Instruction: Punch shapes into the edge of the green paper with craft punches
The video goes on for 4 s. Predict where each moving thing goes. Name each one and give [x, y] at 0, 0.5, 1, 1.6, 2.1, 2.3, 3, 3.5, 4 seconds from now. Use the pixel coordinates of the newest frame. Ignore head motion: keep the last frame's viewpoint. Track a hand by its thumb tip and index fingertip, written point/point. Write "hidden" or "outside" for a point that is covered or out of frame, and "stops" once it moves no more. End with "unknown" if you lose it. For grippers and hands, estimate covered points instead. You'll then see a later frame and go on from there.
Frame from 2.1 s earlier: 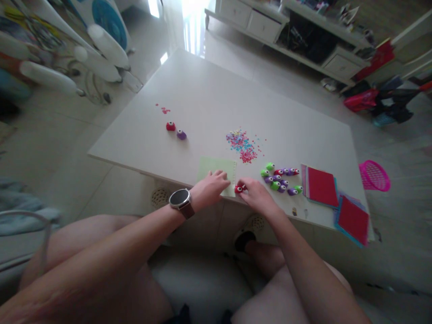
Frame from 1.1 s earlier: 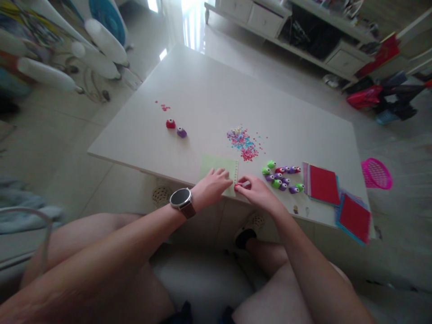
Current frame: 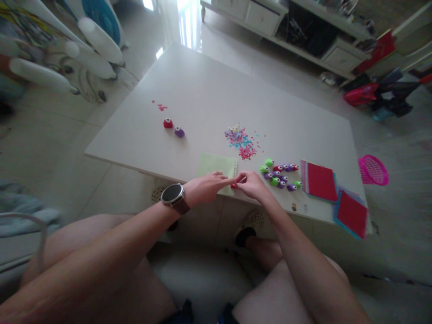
red craft punch: [235, 184] [236, 184] [237, 184] [256, 180] [260, 181] [261, 182] [266, 184] stops
purple craft punch: [179, 132] [179, 132] [179, 132] [179, 132] [179, 132] [179, 132] [179, 132] [179, 132] [185, 139]
left hand: [213, 192]/[235, 185] [213, 192]/[232, 183] [213, 192]/[229, 183] [213, 192]/[227, 185] [213, 191]/[227, 185] [213, 190]/[225, 184] [209, 163]/[211, 155] [189, 150]/[183, 133] [184, 146]/[187, 139]
right hand: [231, 185]/[234, 185] [231, 186]/[234, 184] [232, 185]/[234, 184] [258, 182]/[251, 181] [250, 187]/[242, 181] [248, 185]/[240, 175] [223, 211]/[221, 211] [219, 226]/[214, 225] [217, 227]/[214, 225]

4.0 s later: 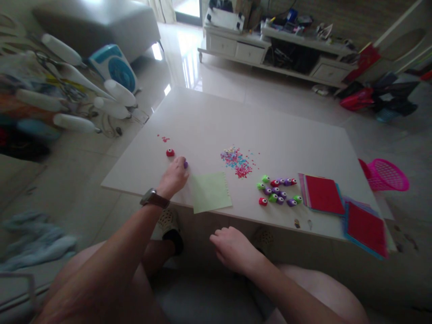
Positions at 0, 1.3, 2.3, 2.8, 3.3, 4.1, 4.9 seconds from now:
purple craft punch: [185, 165] [243, 197] [237, 202] [235, 203] stops
left hand: [185, 171]/[187, 164] [223, 210]/[226, 198] [219, 209]/[224, 207] [220, 209]/[224, 207] [219, 207]/[226, 203] [221, 210]/[228, 206] unknown
right hand: [217, 250]/[215, 248] [245, 201]/[241, 198] [237, 205]/[235, 203] [237, 207]/[233, 204] [234, 205]/[233, 206] stops

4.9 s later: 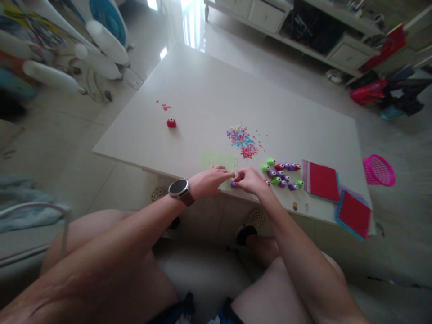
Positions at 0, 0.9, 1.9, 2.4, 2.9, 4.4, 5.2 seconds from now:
purple craft punch: [235, 183] [243, 180] [256, 181] [263, 181] stops
red craft punch: [171, 123] [171, 123] [171, 123] [171, 123] hidden [241, 172] [239, 181]
right hand: [233, 185]/[235, 184] [244, 183]/[241, 180] [251, 174]/[247, 164] [233, 194]/[230, 194] [226, 203]/[225, 204] [241, 177]/[240, 173] [241, 185]/[238, 185]

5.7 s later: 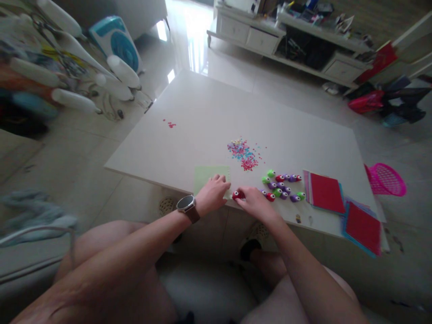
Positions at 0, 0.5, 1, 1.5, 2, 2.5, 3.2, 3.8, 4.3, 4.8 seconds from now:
red craft punch: [238, 194] [236, 197] [235, 198] [234, 198] [234, 199] [232, 198] [231, 197] [231, 197] [244, 192] [250, 188]
right hand: [237, 199]/[236, 199] [238, 201]/[234, 200] [234, 200]/[233, 201] [234, 201]/[232, 202] [233, 199]/[234, 201] [231, 200]/[230, 201] [229, 199]/[232, 197] [230, 199]/[233, 197] [244, 195]/[240, 192] [254, 196]/[245, 192]

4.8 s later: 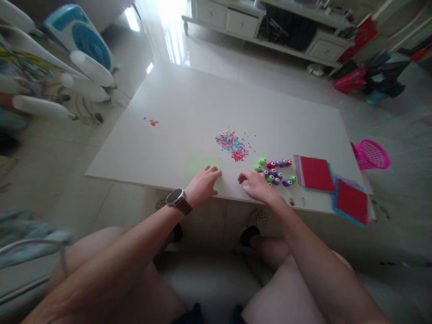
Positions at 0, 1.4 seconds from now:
red craft punch: [243, 178] [251, 182]
right hand: [247, 185]/[239, 183] [249, 168]/[243, 160]

